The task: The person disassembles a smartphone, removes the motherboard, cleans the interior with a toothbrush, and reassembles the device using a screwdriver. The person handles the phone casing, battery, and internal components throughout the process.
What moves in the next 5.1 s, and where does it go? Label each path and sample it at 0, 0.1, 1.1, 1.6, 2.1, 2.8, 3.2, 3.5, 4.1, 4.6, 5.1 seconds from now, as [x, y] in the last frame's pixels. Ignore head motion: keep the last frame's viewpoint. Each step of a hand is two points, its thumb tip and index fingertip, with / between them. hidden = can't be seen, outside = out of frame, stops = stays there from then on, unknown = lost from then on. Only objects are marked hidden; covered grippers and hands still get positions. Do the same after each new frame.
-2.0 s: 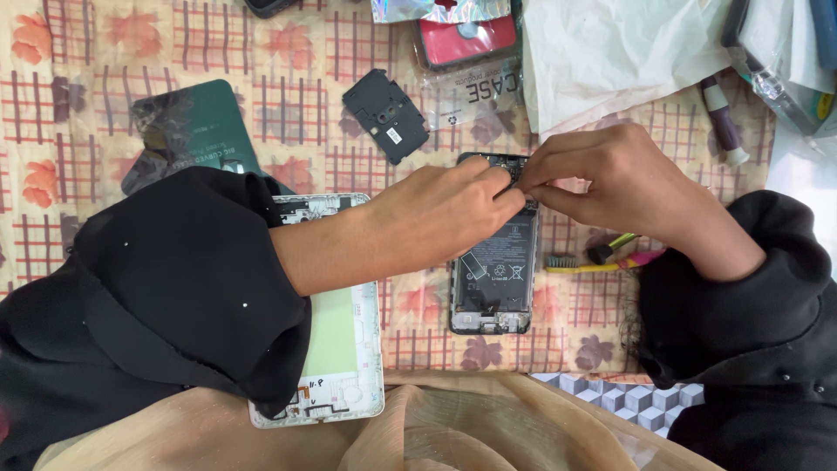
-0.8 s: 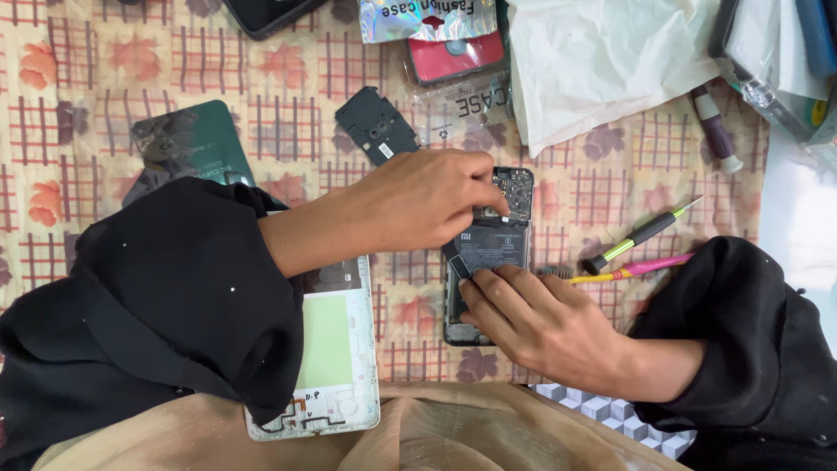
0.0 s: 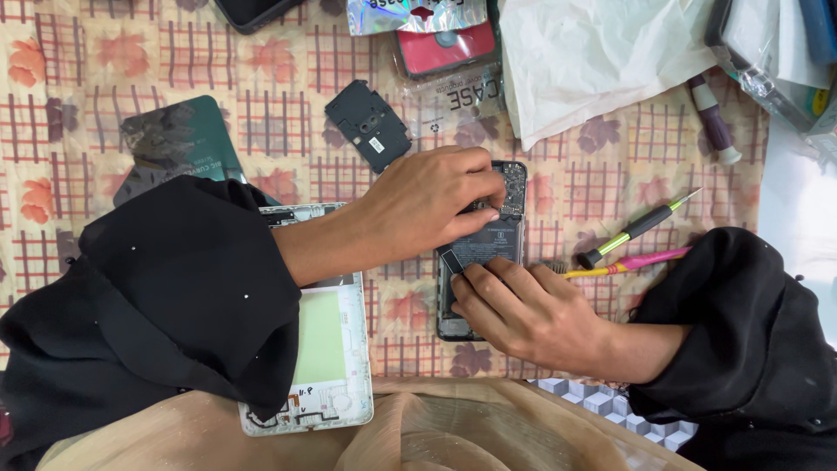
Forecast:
black flex ribbon cable: [452, 263] [452, 263] [452, 263] [452, 263] [452, 263] [452, 263] [451, 243] [451, 238] stops
left hand: [490, 219]/[487, 205] [489, 222]/[487, 198] [464, 218]/[476, 211] [480, 221]/[460, 221] [471, 237]/[485, 207] [495, 236]/[480, 200] [452, 223]/[450, 195] [462, 210]/[444, 187] [465, 207]/[441, 188] [463, 206]/[444, 192] [454, 203]/[441, 194]
right hand: [472, 301]/[463, 279] [473, 300]/[464, 278] [477, 297]/[467, 282] [483, 295]/[468, 280] [478, 299]/[464, 279] [478, 292]/[464, 274] [468, 295]/[448, 270] stops

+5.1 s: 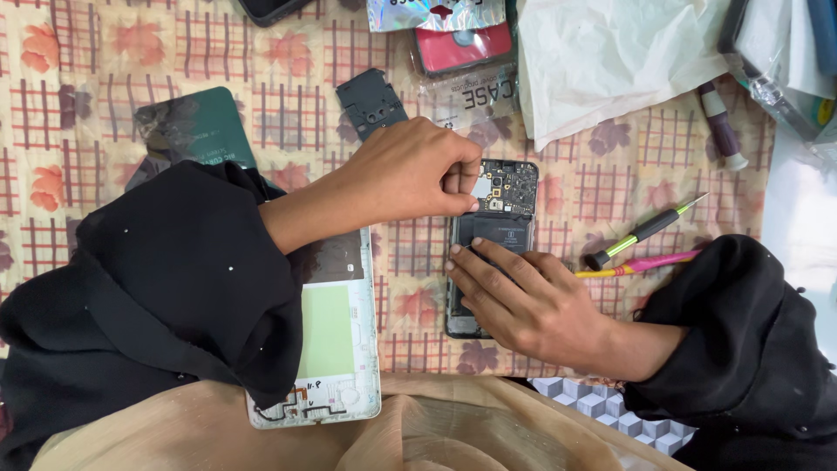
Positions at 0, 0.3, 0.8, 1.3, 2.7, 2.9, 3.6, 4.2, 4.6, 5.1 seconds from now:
black plastic motherboard cover: [371, 102] [371, 102] [371, 102] [371, 102] [371, 102] [371, 102] [371, 102] [371, 102] [377, 140] [428, 175]
green and black screwdriver: [643, 232] [643, 232] [643, 232] [643, 232] [643, 232] [643, 232] [643, 232] [666, 213] [610, 236] [603, 191]
black flex ribbon cable: [466, 232] [465, 232] [468, 227] [468, 227] [468, 229] [467, 227] [474, 257] stops
left hand: [463, 202]/[450, 192] [470, 205]/[453, 189] [467, 204]/[451, 191] [466, 202]/[451, 190] [457, 204]/[448, 189] [457, 204]/[447, 189] [455, 203]/[446, 190] [474, 207]/[451, 174] [357, 134]/[400, 91] [421, 196]/[419, 129]
right hand: [477, 290]/[457, 263] [476, 291]/[458, 266] [469, 291]/[467, 253] [471, 291]/[469, 252] [470, 294]/[464, 257] [471, 293]/[465, 256] [524, 279]/[499, 247] [597, 270]/[613, 242] [650, 232]/[631, 219] [609, 203]/[625, 192]

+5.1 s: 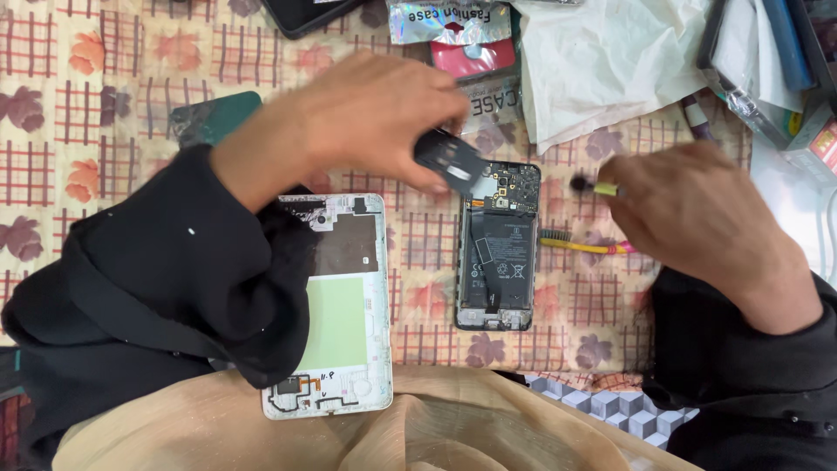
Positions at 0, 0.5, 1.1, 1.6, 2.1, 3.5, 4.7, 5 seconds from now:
black plastic motherboard cover: [449, 161] [508, 184] [512, 188] [514, 190] [522, 193] [525, 181] [519, 185] [514, 185]
green and black screwdriver: [604, 188] [645, 138] [604, 142] [617, 150] [608, 175] [584, 139] [590, 142] [599, 151]
opened smartphone with exposed battery: [498, 246] [501, 244] [502, 246] [501, 248] [503, 250] [517, 243] [511, 245] [509, 246]
left hand: [435, 191]/[433, 127] [500, 215]/[491, 148] [503, 210]/[523, 159] [499, 212]/[509, 175] [495, 218]/[509, 173] [508, 204]/[534, 146] [501, 204]/[518, 160] [500, 203]/[521, 158]
right hand: [610, 199]/[624, 189] [632, 143]/[706, 93] [582, 175]/[633, 105] [586, 175]/[651, 116] [563, 194]/[649, 162] [557, 179]/[627, 119] [560, 179]/[629, 135] [550, 180]/[640, 128]

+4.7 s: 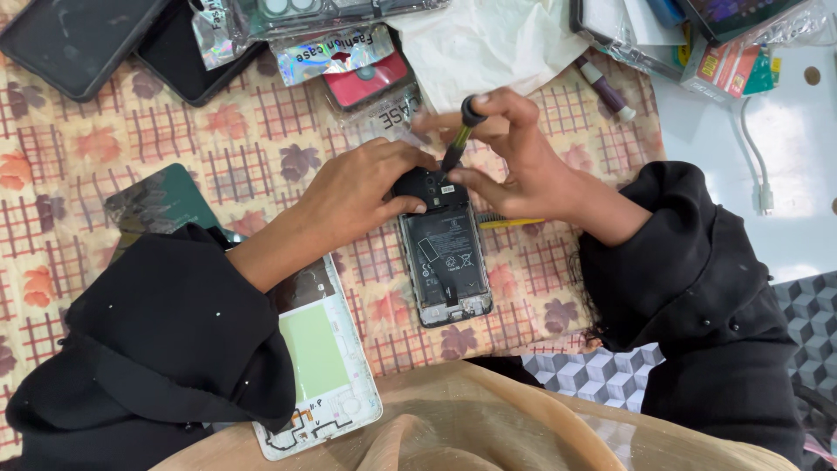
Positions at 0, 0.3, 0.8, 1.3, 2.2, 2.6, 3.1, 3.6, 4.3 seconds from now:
green and black screwdriver: [459, 139] [468, 145] [462, 152] [472, 173] [472, 174] [478, 179] [471, 167] [473, 155] [489, 165]
left hand: [423, 212]/[427, 168] [422, 211]/[428, 166] [422, 211]/[426, 178] [427, 211]/[434, 176] [420, 216]/[412, 194] [419, 219]/[405, 200] [422, 220]/[408, 197] [424, 226]/[401, 205] [424, 227]/[403, 203]
right hand: [461, 176]/[484, 125] [451, 180]/[489, 117] [462, 180]/[481, 134] [466, 186]/[452, 164] [460, 191]/[489, 150] [462, 184]/[491, 162] [457, 186]/[487, 150] [459, 178]/[482, 114] [461, 194]/[514, 140]

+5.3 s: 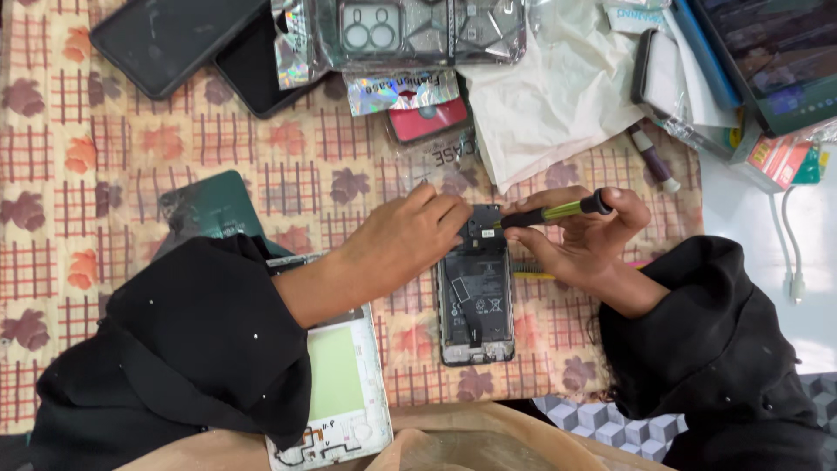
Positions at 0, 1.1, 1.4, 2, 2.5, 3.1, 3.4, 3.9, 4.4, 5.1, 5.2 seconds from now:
black plastic motherboard cover: [481, 229] [475, 231] [473, 245] [477, 243] [474, 242] [411, 206] [406, 199] [325, 204] stops
green and black screwdriver: [549, 213] [510, 205] [522, 198] [538, 211] [547, 198] [574, 213] [586, 245] [566, 257] [559, 270] [538, 265] [531, 264]
left hand: [441, 247]/[466, 205] [457, 250]/[456, 219] [450, 257]/[452, 220] [446, 248]/[452, 223] [440, 244]/[453, 219] [371, 224]/[380, 194] [371, 217]/[379, 189] [419, 264]/[440, 212] [431, 255]/[467, 213] stops
right hand: [512, 230]/[591, 195] [487, 249]/[538, 194] [510, 222]/[561, 187] [529, 220]/[562, 198] [516, 205]/[584, 174] [542, 223]/[621, 185] [528, 235]/[530, 236] [521, 265]/[514, 242] [514, 287]/[508, 263] [508, 262]/[492, 253] [503, 264]/[487, 257]

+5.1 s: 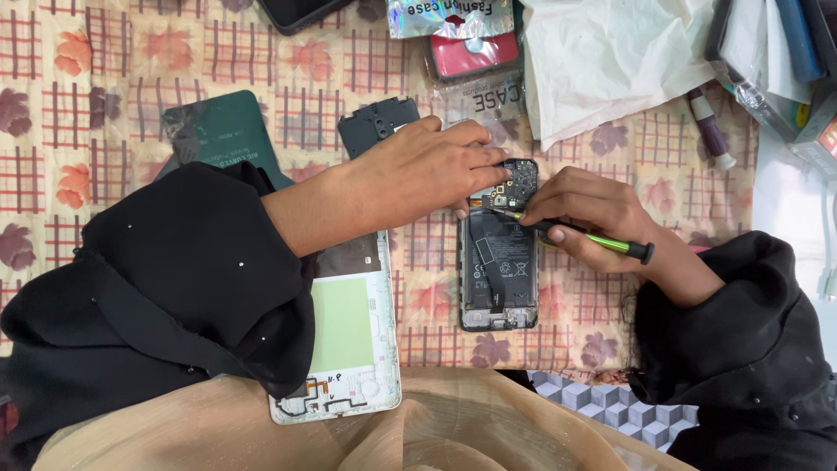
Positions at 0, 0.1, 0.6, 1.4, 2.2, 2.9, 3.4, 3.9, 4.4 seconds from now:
black plastic motherboard cover: [375, 126] [375, 126] [375, 126] [464, 183] [466, 203] [404, 160] stops
green and black screwdriver: [582, 235] [574, 234] [549, 218] [558, 212] [572, 225] [616, 229] [614, 245] [588, 225] [609, 143]
opened smartphone with exposed battery: [498, 246] [498, 245] [498, 250] [503, 265] [503, 265] [511, 250] stops
black flex ribbon cable: [484, 251] [484, 251] [484, 251] [484, 251] [484, 251] [484, 251] [484, 251] [485, 303] [486, 360]
left hand: [460, 213]/[503, 171] [462, 214]/[503, 172] [434, 188]/[493, 95] [430, 203]/[442, 133] [458, 189]/[469, 163] [478, 237]/[492, 183] [484, 229]/[490, 206] [484, 285]/[480, 251] [494, 309]/[491, 257]
right hand: [548, 229]/[531, 218] [541, 231]/[526, 221] [529, 255]/[531, 213] [575, 218]/[533, 213] [560, 221]/[541, 213] [570, 235]/[584, 220] [579, 238]/[585, 231] [573, 229]/[569, 206] [583, 124]/[569, 138]

